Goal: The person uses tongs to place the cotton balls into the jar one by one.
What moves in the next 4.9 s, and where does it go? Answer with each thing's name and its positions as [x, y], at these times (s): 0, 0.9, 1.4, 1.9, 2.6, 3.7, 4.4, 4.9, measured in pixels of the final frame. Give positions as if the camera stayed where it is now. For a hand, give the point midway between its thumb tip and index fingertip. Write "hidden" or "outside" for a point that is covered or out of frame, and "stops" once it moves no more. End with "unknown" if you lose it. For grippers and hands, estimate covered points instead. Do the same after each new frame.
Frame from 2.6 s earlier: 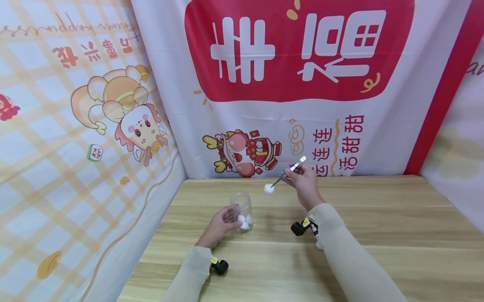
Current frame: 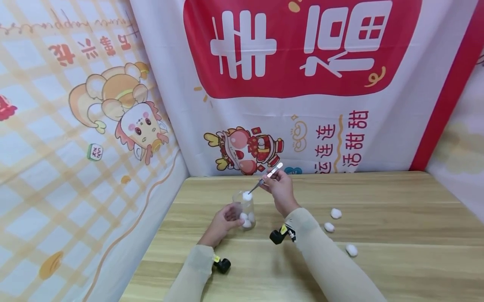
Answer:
metal tweezers: [265, 178] [263, 182] [268, 178] [276, 179] [288, 181] [307, 179] [321, 181] [329, 183]
white cotton ball: [247, 196] [246, 210] stops
right hand: [261, 173] [261, 175] [265, 172] [273, 174] [286, 174] [303, 173] [315, 176] [323, 177]

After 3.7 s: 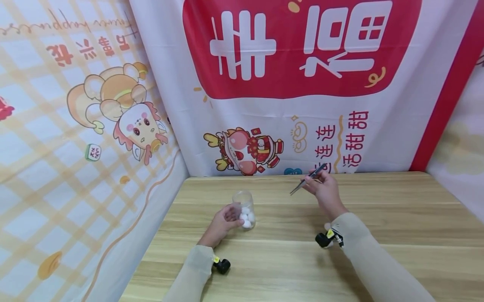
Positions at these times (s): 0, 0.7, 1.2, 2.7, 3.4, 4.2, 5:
metal tweezers: [307, 180] [322, 182] [330, 183] [344, 188] [352, 190] [351, 194] [350, 199]
right hand: [303, 173] [316, 176] [324, 178] [339, 182] [345, 185] [345, 189] [342, 195]

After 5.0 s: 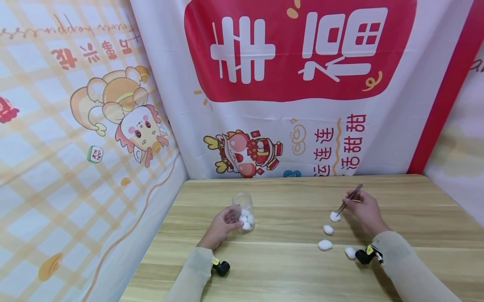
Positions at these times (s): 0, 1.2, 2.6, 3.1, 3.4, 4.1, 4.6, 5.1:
metal tweezers: [349, 200] [352, 198] [352, 192] [350, 190] [348, 189] [342, 188] [338, 187] [330, 185]
white cotton ball: [335, 216] [334, 214] [333, 208] [331, 206] [329, 204] [323, 202] [319, 201] [310, 200]
right hand: [341, 196] [346, 194] [346, 188] [344, 186] [343, 184] [337, 183] [333, 183] [324, 181]

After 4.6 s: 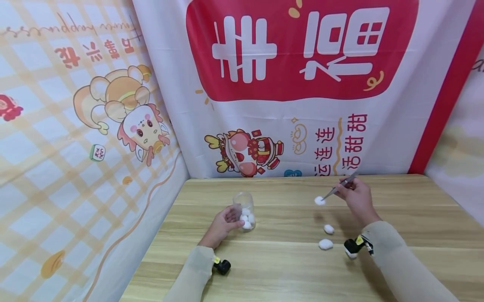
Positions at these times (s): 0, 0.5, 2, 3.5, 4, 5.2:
metal tweezers: [339, 186] [331, 184] [313, 180] [298, 178] [294, 177] [282, 174]
white cotton ball: [320, 200] [311, 199] [293, 195] [278, 193] [275, 193] [263, 190]
right hand: [334, 182] [325, 181] [308, 175] [293, 173] [289, 172] [276, 169]

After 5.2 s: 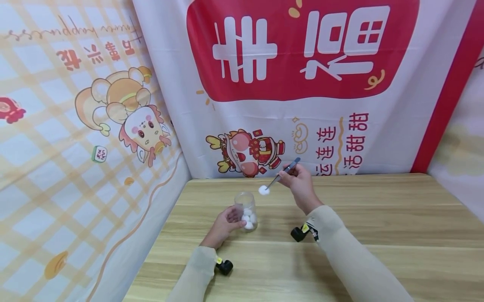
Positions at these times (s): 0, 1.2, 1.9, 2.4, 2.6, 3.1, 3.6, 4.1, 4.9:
metal tweezers: [283, 174] [271, 177] [267, 179] [265, 184] [266, 183] [267, 183] [270, 183] [277, 187] [288, 187]
white cotton ball: [264, 190] [253, 193] [250, 197] [247, 200] [247, 201] [248, 215] stops
right hand: [277, 169] [266, 172] [262, 174] [261, 178] [261, 178] [262, 178] [267, 178] [275, 180] [286, 181]

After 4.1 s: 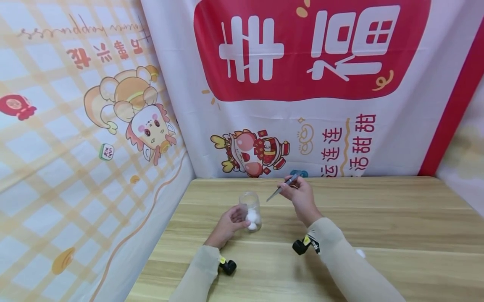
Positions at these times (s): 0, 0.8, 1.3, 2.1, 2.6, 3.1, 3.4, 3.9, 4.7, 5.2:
metal tweezers: [282, 187] [293, 188] [300, 189] [309, 191] [312, 193] [316, 194] [318, 193] [325, 195] [333, 198] [339, 199]
right hand: [280, 181] [291, 181] [296, 182] [305, 185] [307, 186] [311, 187] [313, 187] [320, 188] [327, 191] [333, 192]

